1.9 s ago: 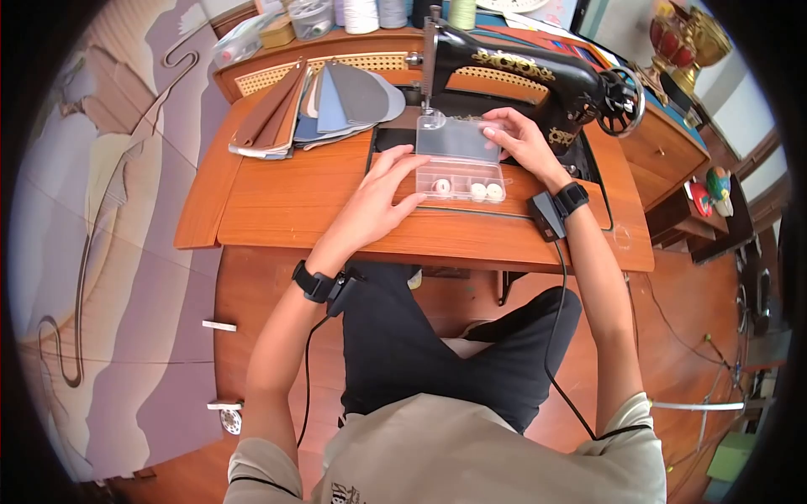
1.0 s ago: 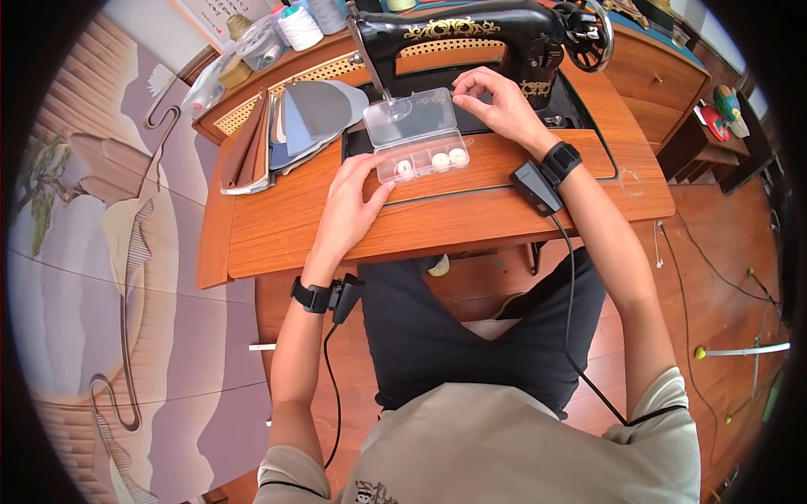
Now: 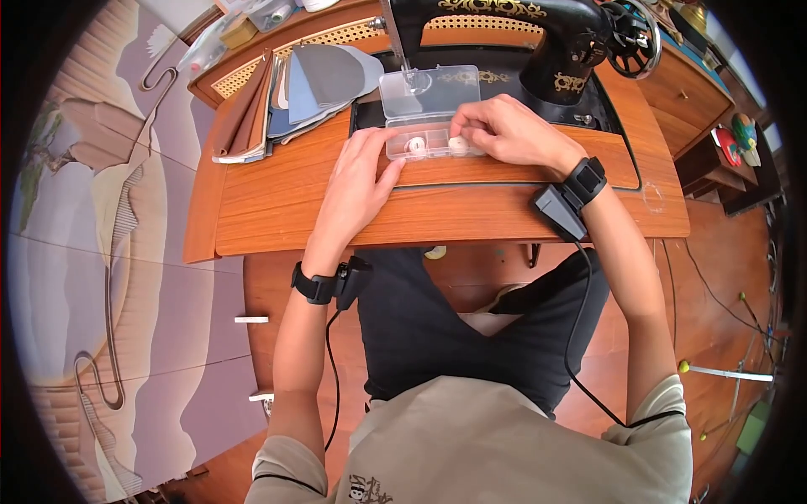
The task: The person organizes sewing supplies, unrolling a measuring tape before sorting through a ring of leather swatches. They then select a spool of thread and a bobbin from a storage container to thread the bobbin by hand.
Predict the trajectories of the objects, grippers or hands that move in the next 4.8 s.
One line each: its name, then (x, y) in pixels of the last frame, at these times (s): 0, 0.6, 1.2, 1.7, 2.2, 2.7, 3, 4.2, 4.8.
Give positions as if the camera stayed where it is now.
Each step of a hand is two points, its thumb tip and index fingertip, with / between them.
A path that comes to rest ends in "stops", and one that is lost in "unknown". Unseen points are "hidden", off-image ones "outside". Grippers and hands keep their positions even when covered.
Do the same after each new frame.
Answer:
white measuring tape: (458, 145) (455, 144) (453, 122) (446, 125) (437, 143) (439, 142) (428, 147) (431, 156) (421, 144)
right hand: (474, 131)/(463, 131) (477, 134)/(464, 132) (464, 119)/(459, 104) (457, 110)/(450, 106) (445, 131)/(444, 134) (448, 125)/(452, 133) (444, 132)/(448, 137) (441, 190)/(449, 181) (439, 162)/(438, 149)

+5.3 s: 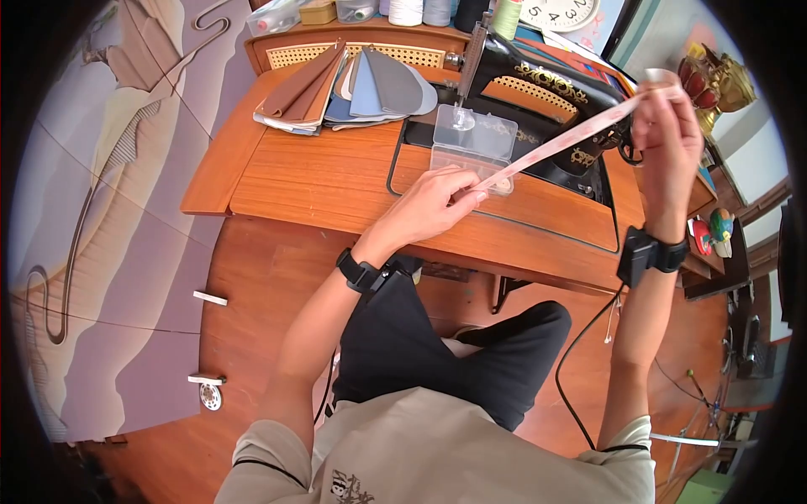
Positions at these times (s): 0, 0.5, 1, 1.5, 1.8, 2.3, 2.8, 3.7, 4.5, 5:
white measuring tape: (567, 139) (601, 169) (562, 146) (536, 129) (618, 56) (600, 7) (617, 1) outside outside (585, 26)
left hand: (478, 196)/(475, 196) (451, 173)/(453, 178) (382, 86)/(377, 102) (511, 2)/(502, 13) (602, 3)/(595, 11) outside outside outside outside outside
right hand: (657, 101)/(648, 86) (747, 199)/(745, 191) (717, 242)/(713, 242) (717, 185)/(712, 191) (636, 28)/(624, 10) (663, 32)/(651, 24) (703, 50)/(694, 41) (704, 56)/(698, 50) (710, 69)/(709, 63) (597, 20)/outside

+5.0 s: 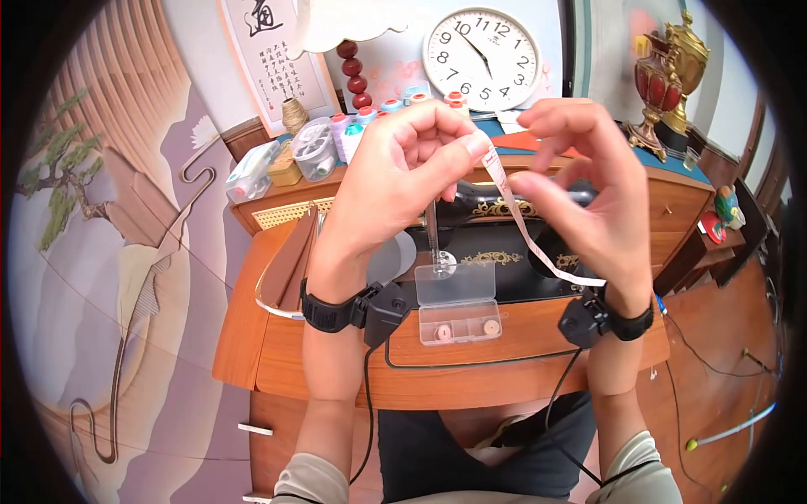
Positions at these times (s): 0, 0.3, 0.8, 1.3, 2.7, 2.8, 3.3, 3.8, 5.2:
white measuring tape: (511, 202) (515, 147) (508, 147) (495, 150) (495, 147) (496, 148) (492, 153) (486, 142) (495, 142)
left hand: (481, 138)/(480, 143) (504, 152)/(504, 160) (507, 163)/(498, 127) (491, 170)/(483, 133) (489, 160)/(483, 129) (489, 162)/(483, 130) (486, 171)/(484, 132) (479, 151)/(485, 126) (493, 159)/(485, 128)
right hand: (524, 177)/(535, 131) (512, 168)/(527, 156) (521, 163)/(528, 148) (515, 167)/(517, 149) (513, 166)/(514, 148) (514, 164)/(515, 147) (512, 169)/(512, 156) (510, 164)/(509, 146) (516, 161)/(519, 146)

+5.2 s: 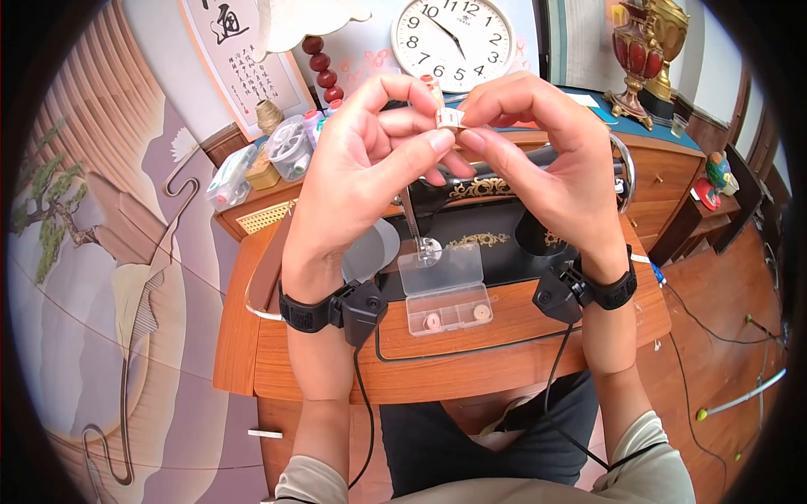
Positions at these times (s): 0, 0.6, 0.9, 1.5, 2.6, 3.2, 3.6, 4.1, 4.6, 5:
white measuring tape: (450, 120) hidden hidden hidden (439, 259) stops
left hand: (447, 138)/(438, 106) (455, 134)/(439, 110) (452, 127)/(438, 99) (449, 139)/(425, 109) (441, 266)/(435, 251) (442, 266)/(441, 254) stops
right hand: (476, 137)/(477, 120) (474, 138)/(471, 122) (473, 129)/(469, 108) (470, 147)/(462, 130) (448, 266)/(443, 257) (450, 267)/(448, 256) stops

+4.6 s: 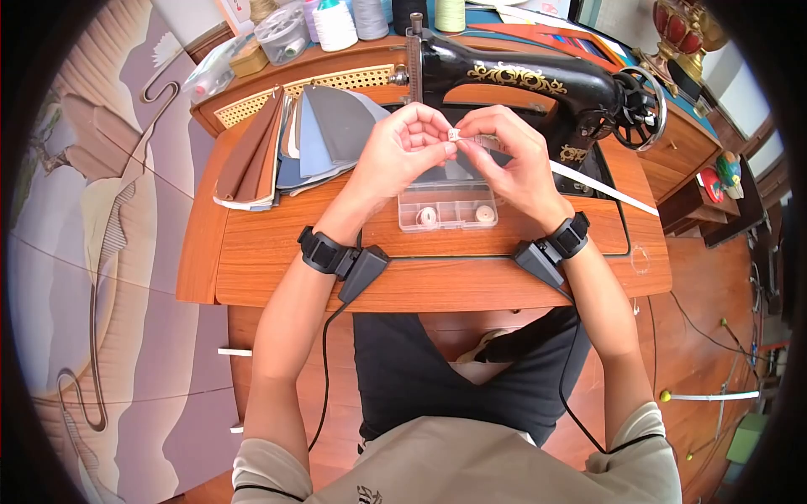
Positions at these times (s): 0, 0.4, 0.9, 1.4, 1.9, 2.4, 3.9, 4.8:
white measuring tape: (454, 135) (455, 135) (453, 136) (451, 138) (443, 107) (432, 102) (443, 113) (448, 116)
left hand: (452, 147)/(448, 129) (456, 148)/(453, 129) (452, 145)/(450, 128) (453, 148)/(450, 131) (406, 102)/(408, 89) (371, 89)/(372, 77) (416, 111)/(412, 93) (423, 114)/(418, 105)
right hand: (466, 147)/(469, 135) (468, 147)/(467, 135) (466, 148)/(464, 135) (464, 148)/(463, 138) (476, 134)/(478, 121) stops

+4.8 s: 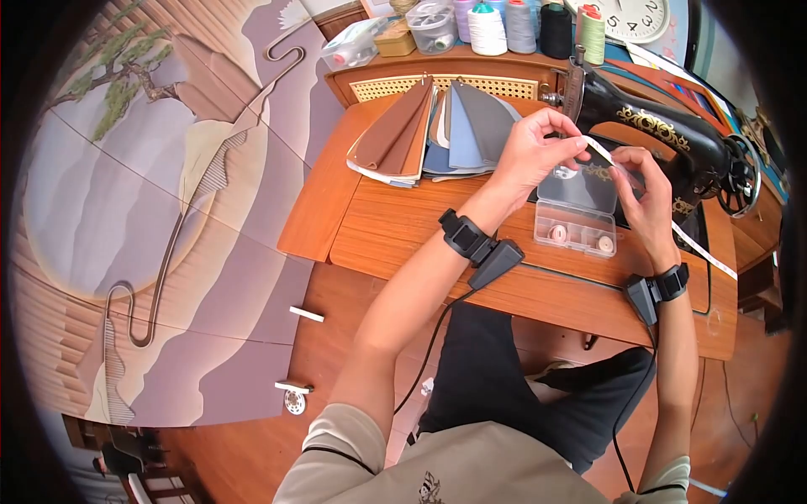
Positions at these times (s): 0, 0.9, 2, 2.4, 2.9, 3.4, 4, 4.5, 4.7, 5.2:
white measuring tape: (599, 149) (597, 150) (599, 170) (597, 166) (600, 168) (599, 171) (578, 119) (579, 198) (595, 201) (599, 172)
left hand: (582, 142)/(577, 131) (586, 152)/(580, 139) (600, 182)/(601, 159) (596, 175)/(597, 156) (601, 180)/(599, 161) (598, 182)/(597, 162) (483, 77)/(478, 62) (537, 108)/(535, 91) (595, 168)/(595, 150) (600, 178)/(599, 159)
right hand: (615, 171)/(618, 159) (614, 172)/(616, 161) (609, 181)/(612, 173) (606, 180)/(611, 172) (607, 179)/(610, 168) (608, 181)/(608, 173) (623, 166)/(625, 158) (623, 162)/(624, 156) (617, 172)/(625, 152) (607, 182)/(611, 172)

